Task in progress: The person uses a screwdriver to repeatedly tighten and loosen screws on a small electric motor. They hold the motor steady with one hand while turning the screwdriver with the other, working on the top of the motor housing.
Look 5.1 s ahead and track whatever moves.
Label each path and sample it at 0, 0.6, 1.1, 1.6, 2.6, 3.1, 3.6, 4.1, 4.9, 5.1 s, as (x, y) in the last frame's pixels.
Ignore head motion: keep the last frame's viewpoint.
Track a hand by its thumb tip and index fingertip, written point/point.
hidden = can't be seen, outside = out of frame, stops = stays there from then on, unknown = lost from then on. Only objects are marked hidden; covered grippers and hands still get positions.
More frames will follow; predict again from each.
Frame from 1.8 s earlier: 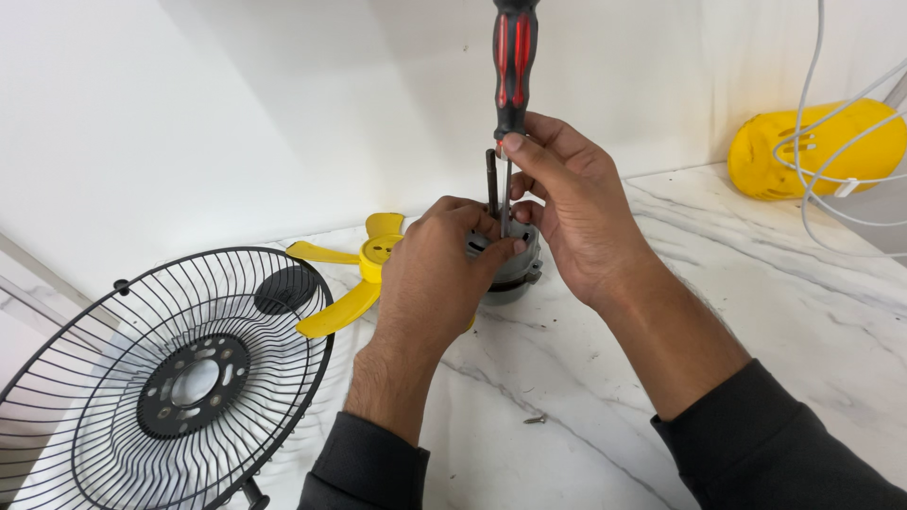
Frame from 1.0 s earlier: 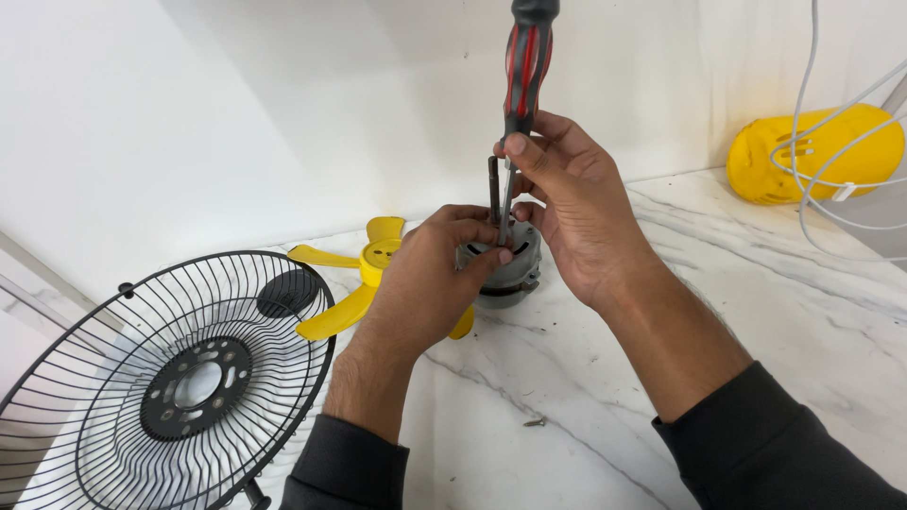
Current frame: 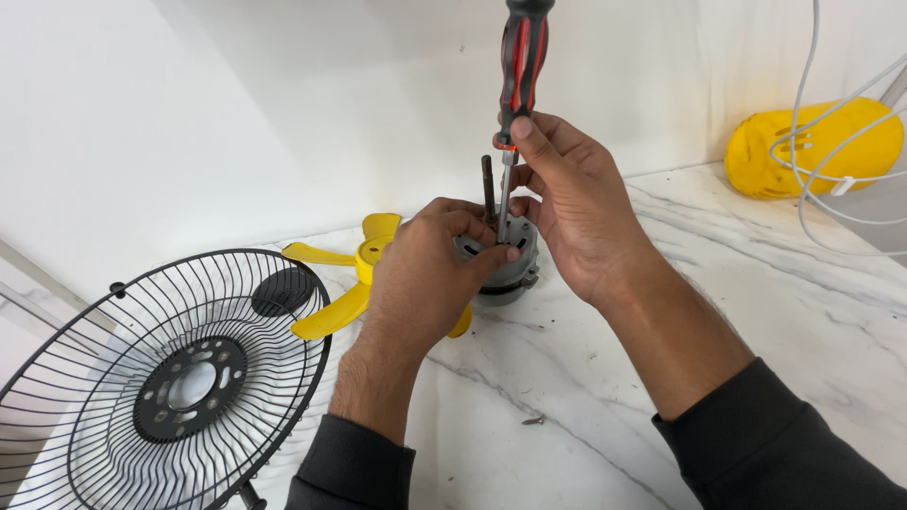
red and black screwdriver: (517, 108) (537, 114) (524, 111) (503, 117) (611, 114) (581, 173) (599, 163) (599, 173) (598, 175) (591, 177)
left hand: (512, 256)/(486, 253) (507, 261)/(491, 254) (504, 260)/(502, 248) (516, 260)/(491, 260) (502, 263)/(496, 251) (499, 256)/(497, 249) (507, 262)/(501, 240) (505, 262)/(499, 244) (508, 266)/(484, 258) (503, 270)/(475, 256)
right hand: (518, 118)/(503, 130) (510, 130)/(514, 129) (524, 125)/(525, 121) (498, 140)/(508, 118) (614, 118)/(607, 121) (589, 164)/(574, 179) (603, 160)/(601, 167) (605, 166)/(597, 167) (600, 166)/(595, 156) (593, 170)/(587, 158)

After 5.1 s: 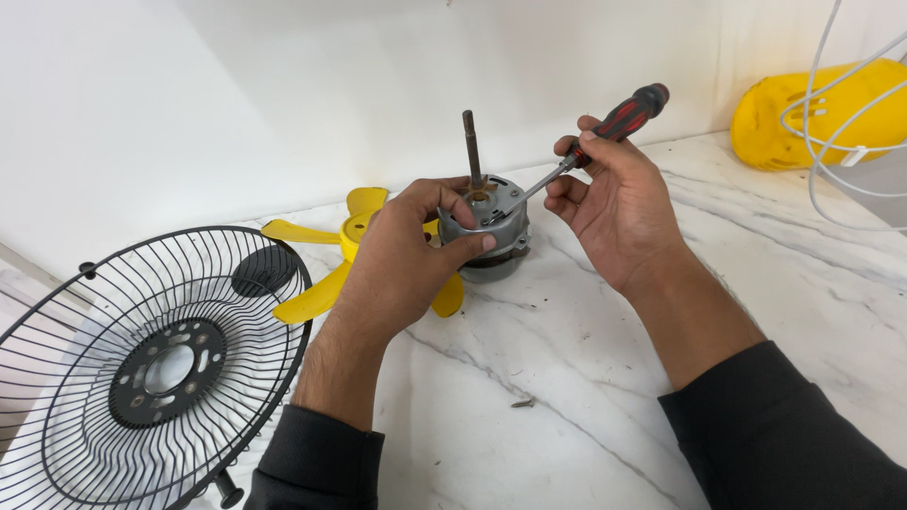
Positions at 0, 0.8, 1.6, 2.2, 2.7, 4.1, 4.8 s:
left hand: (492, 248)/(462, 233) (487, 247)/(472, 221) (491, 244)/(495, 211) (492, 243)/(496, 210) (491, 237)/(487, 207) (485, 241)/(470, 227) (483, 238)/(471, 208)
right hand: (590, 138)/(585, 125) (599, 140)/(595, 127) (599, 141)/(597, 131) (598, 142)/(597, 133) (598, 142)/(601, 134) (593, 146)/(591, 132) (602, 145)/(602, 135)

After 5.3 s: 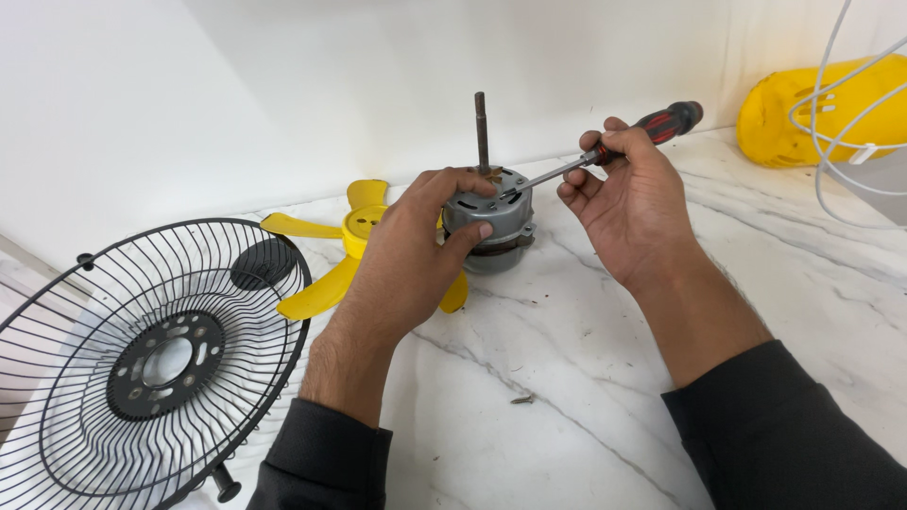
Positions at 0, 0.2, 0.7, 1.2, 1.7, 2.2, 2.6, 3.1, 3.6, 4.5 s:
left hand: (488, 231)/(484, 199) (487, 232)/(474, 215) (487, 232)/(472, 217) (489, 233)/(473, 226) (487, 236)/(470, 220) (487, 238)/(468, 226) (486, 236)/(484, 205) (487, 237)/(487, 198) (485, 239)/(481, 204) (487, 240)/(468, 219)

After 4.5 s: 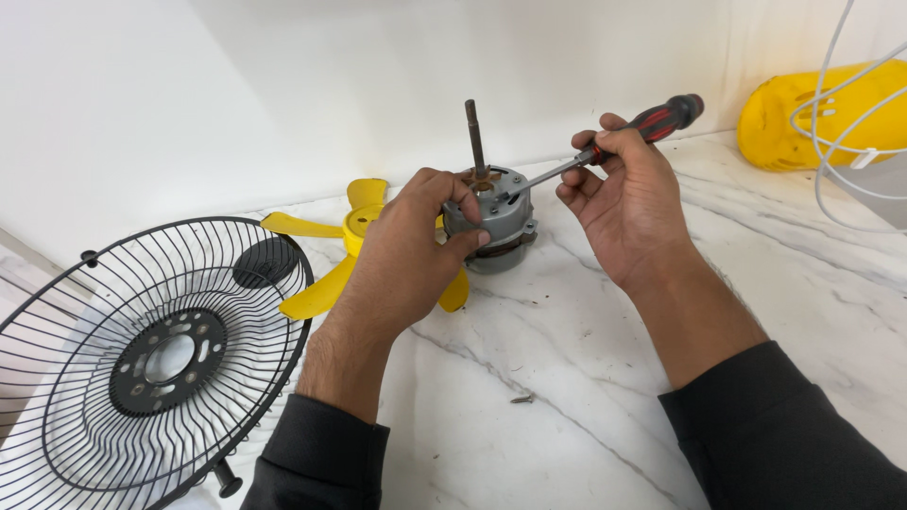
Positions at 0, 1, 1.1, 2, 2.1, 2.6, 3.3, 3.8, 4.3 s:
red and black screwdriver: (607, 144) (600, 152) (601, 152) (580, 68) (566, 64) (583, 52) (576, 54) (547, 56) (515, 54)
left hand: (489, 240)/(470, 219) (488, 245)/(479, 227) (488, 241)/(475, 221) (496, 220)/(484, 216) (495, 220)/(484, 215) (496, 221)/(483, 213) (495, 223)/(491, 203) (497, 216)/(490, 207) (502, 221)/(483, 221)
right hand: (607, 136)/(605, 121) (605, 140)/(600, 124) (606, 138)/(604, 123) (543, 80)/(563, 30) (523, 77)/(538, 44) (542, 52)/(533, 55) (540, 54)/(536, 48) (515, 65)/(542, 47) (500, 70)/(509, 88)

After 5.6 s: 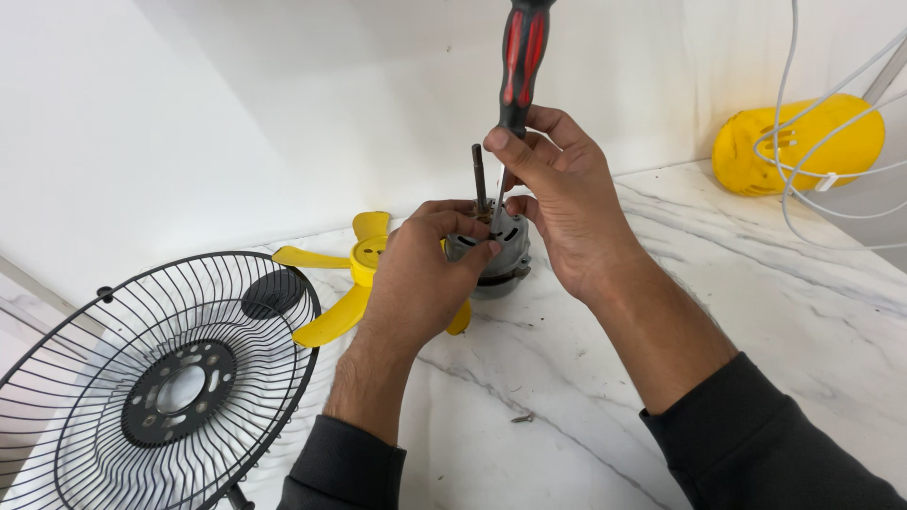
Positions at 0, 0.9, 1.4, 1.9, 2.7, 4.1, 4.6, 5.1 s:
red and black screwdriver: (514, 105) (495, 109) (505, 119) (523, 114) (512, 125) (514, 111) (517, 121) (511, 126)
right hand: (490, 137)/(501, 121) (490, 129)/(481, 122) (493, 136)/(507, 122) (510, 126)/(513, 118) (500, 137)/(506, 127) (502, 135)/(503, 121) (511, 130)/(495, 126) (519, 124)/(509, 131)

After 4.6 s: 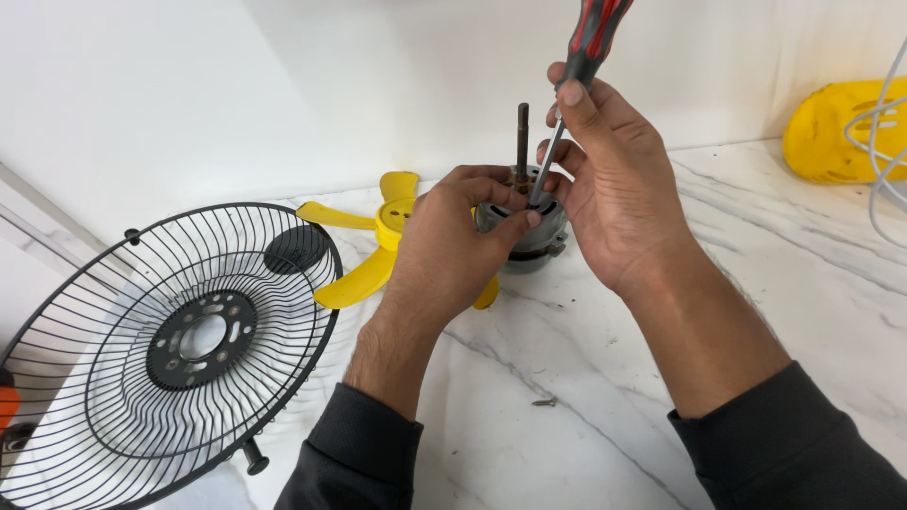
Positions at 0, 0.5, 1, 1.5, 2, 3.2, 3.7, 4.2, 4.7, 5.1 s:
red and black screwdriver: (577, 78) (569, 83) (566, 79) (565, 78) (570, 75) (552, 74) (568, 71) (564, 69) (557, 68) (573, 71)
right hand: (572, 86)/(548, 84) (581, 80)/(565, 90) (578, 84)/(566, 83) (568, 81)/(554, 98) (583, 75)/(565, 82) (568, 77)/(550, 83) (581, 74)/(568, 84) (571, 74)/(562, 82) (573, 76)/(549, 83) (555, 84)/(557, 83)

